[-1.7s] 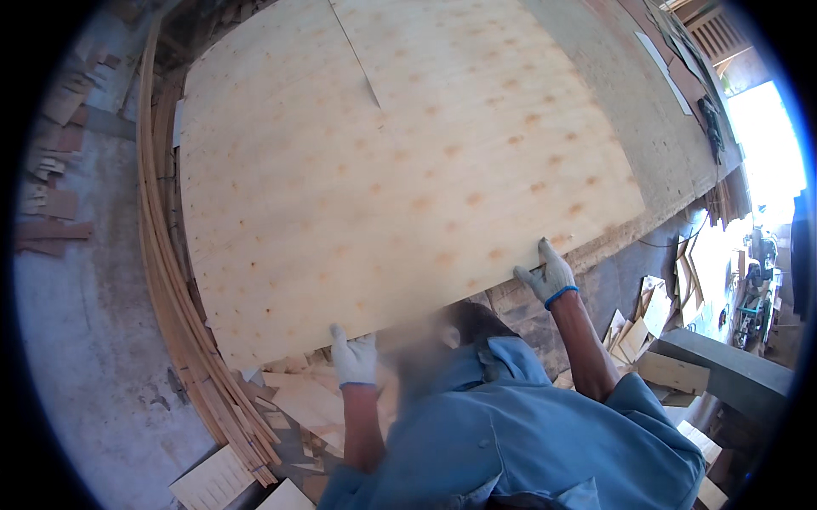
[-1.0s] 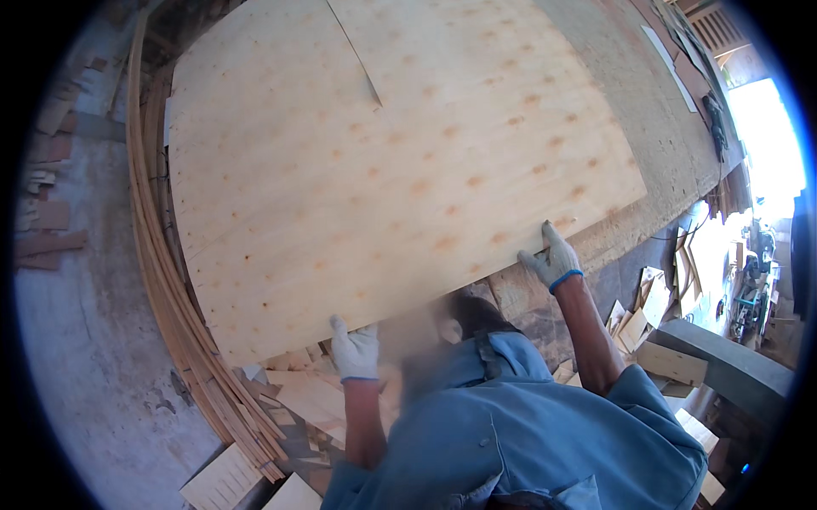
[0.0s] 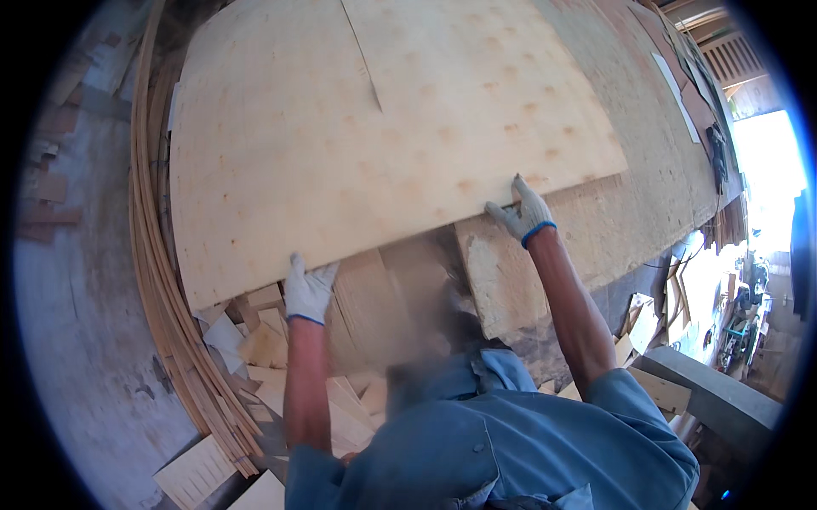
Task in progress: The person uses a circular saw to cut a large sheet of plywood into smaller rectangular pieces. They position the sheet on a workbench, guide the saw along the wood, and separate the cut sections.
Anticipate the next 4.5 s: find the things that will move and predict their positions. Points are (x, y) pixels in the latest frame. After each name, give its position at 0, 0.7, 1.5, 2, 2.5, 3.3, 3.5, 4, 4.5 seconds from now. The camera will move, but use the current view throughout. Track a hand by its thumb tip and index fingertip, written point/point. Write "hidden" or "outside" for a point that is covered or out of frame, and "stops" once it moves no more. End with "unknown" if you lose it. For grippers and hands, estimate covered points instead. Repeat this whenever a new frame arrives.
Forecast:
large plywood sheet: (368, 112) (372, 115) (344, 86) (334, 74) (278, 70) (278, 64) (287, 54) (291, 38) (288, 42)
rectangular plywood panel: hidden hidden hidden hidden (447, 26) (446, 16) (446, 16) (448, 13) outside
left hand: (295, 255)/(307, 250) (346, 209)/(334, 199) (329, 146)/(321, 140) (323, 108)/(318, 108) (320, 107)/(316, 103) (310, 113)/(305, 106) (318, 121)/(312, 112) (313, 126)/(309, 116) (310, 129)/(306, 121)
right hand: (512, 180)/(500, 183) (470, 180)/(477, 158) (451, 116)/(454, 105) (437, 78)/(440, 72) (430, 65)/(436, 62) (517, 117)/(518, 112) (524, 101)/(510, 108) (482, 70)/(473, 76) (513, 11)/(508, 25)

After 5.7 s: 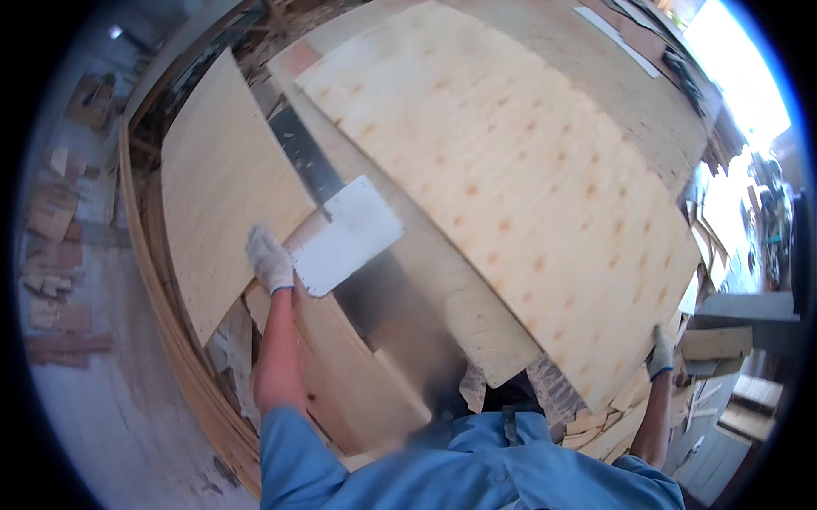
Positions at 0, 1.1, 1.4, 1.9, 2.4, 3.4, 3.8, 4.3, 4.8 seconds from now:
large plywood sheet: (223, 185) (233, 177) (228, 177) (230, 174) (233, 185) (221, 204) (228, 205) (243, 268) (295, 344)
rectangular plywood panel: (517, 191) (547, 212) (566, 245) (652, 202) (642, 131) stops
left hand: (266, 234)/(259, 228) (250, 234)/(243, 228) (249, 236)/(241, 233) (267, 246)/(252, 231) (279, 226)/(275, 219) (199, 302)/(201, 306) (188, 306)/(193, 310) (222, 398)/(230, 400) (360, 491)/(361, 484)
right hand: (663, 322)/(654, 318) (586, 418)/(581, 402) (592, 440)/(585, 422) (730, 352)/(731, 339) (395, 308)/(385, 287) (305, 250)/(294, 235) (300, 257)/(292, 240) (354, 339)/(349, 324) (483, 397)/(478, 387)

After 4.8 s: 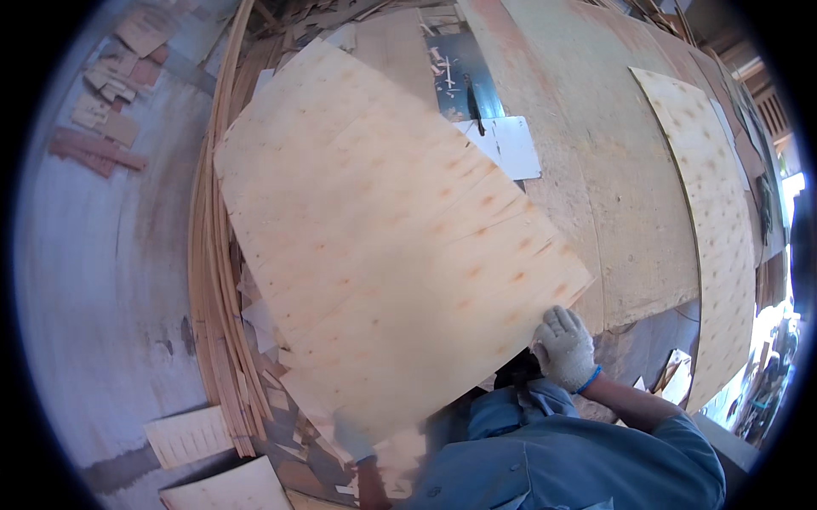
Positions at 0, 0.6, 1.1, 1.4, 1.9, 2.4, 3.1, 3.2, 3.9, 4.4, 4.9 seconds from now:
large plywood sheet: (377, 229) (414, 284) (463, 325) (455, 333) (435, 346) (494, 347) (492, 312) (489, 309) (491, 299) (494, 315) (476, 344)
rectangular plywood panel: (712, 210) (712, 210) (712, 210) (712, 210) (712, 210) (712, 210) (704, 250) (700, 252) (710, 285) (741, 257) (747, 255)
left hand: (345, 413)/(346, 407) (406, 419)/(412, 407) (501, 447)/(508, 437) (537, 443)/(544, 435) (344, 407)/(355, 388) (360, 415)/(365, 396) (419, 441)/(422, 427) (413, 440)/(417, 428) (407, 436)/(420, 429) (427, 438)/(433, 425) (468, 452)/(477, 437)
right hand: (544, 348)/(545, 335) (562, 324)/(578, 312) (602, 333)/(619, 314) (611, 322)/(630, 301) (615, 317)/(631, 300) (630, 333)/(631, 329) (707, 389)/(697, 394) (697, 387)/(686, 393) (644, 386)/(637, 374) (693, 333)/(690, 335) (630, 421)/(607, 413)

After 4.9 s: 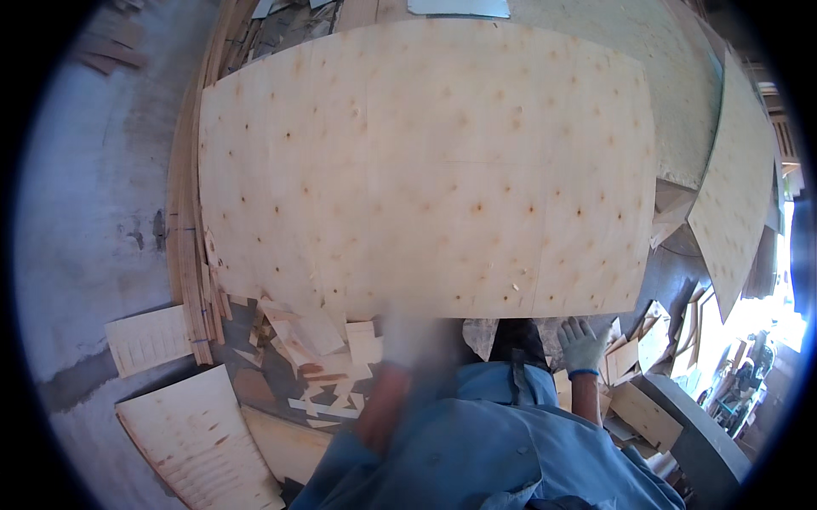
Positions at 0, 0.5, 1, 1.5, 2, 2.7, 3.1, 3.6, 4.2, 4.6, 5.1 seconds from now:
large plywood sheet: (428, 166) (426, 158) (441, 156) (477, 122) (485, 120) (474, 106) (477, 108) (481, 113) (479, 107) (478, 102) (482, 97)
left hand: (409, 307)/(423, 294) (269, 301)/(281, 283) (277, 296)/(289, 280) (316, 252)/(330, 241) (281, 250)/(293, 241) (307, 254)/(320, 244) (310, 253)/(320, 242) (293, 252)/(301, 243) (289, 237)/(303, 227) (288, 235)/(300, 226) (286, 231)/(302, 222)
right hand: (611, 322)/(583, 310) (594, 293)/(576, 281) (619, 276)/(601, 271) (643, 256)/(627, 246) (659, 262)/(645, 251) (644, 219)/(631, 211) (643, 216)/(628, 207) (641, 233)/(627, 221) (642, 232)/(627, 219) stops

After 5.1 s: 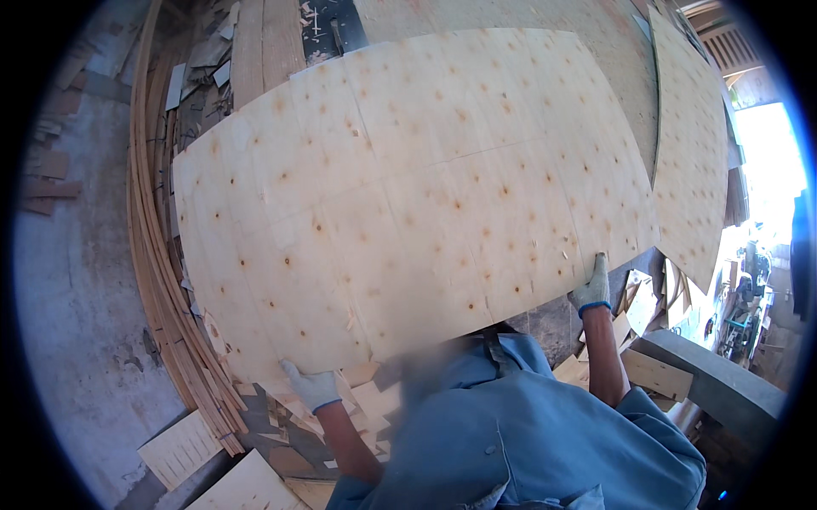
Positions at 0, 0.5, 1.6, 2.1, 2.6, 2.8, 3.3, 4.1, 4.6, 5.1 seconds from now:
large plywood sheet: (415, 185) (411, 187) (401, 178) (403, 172) (400, 186) (400, 189) (394, 171) (399, 171) (396, 181) (386, 181)
left hand: (281, 363)/(289, 345) (278, 360)/(286, 345) (273, 350)/(278, 334) (265, 346)/(274, 329) (270, 355)/(276, 340) (272, 359)/(278, 345) (264, 343)/(272, 327) (288, 335)/(297, 319) (305, 336)/(311, 321) (307, 336)/(317, 322)
right hand: (600, 254)/(581, 244) (597, 259)/(581, 249) (595, 239)/(576, 231) (588, 241)/(573, 231) (581, 264)/(575, 253) (562, 277)/(579, 261) (587, 245)/(570, 233) (579, 230)/(567, 219) (551, 250)/(538, 243) (553, 248)/(545, 241)

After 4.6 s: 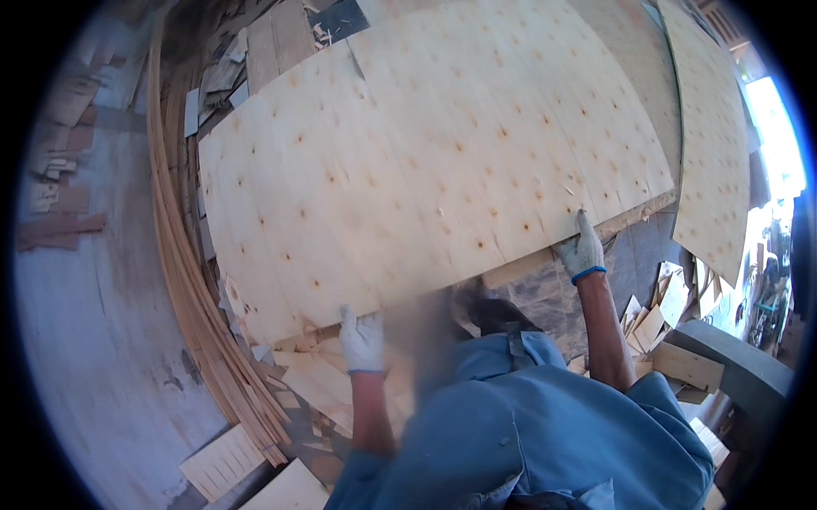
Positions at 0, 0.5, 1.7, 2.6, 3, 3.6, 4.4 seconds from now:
large plywood sheet: (428, 153) (418, 152) (421, 154) (410, 163) (410, 169) (399, 173) (394, 180)
right hand: (579, 213)/(566, 208) (580, 211)/(572, 205) (568, 200)/(566, 193) (543, 211)/(530, 207) (541, 210)/(531, 204) (538, 205)/(525, 201) (513, 208)/(508, 199)

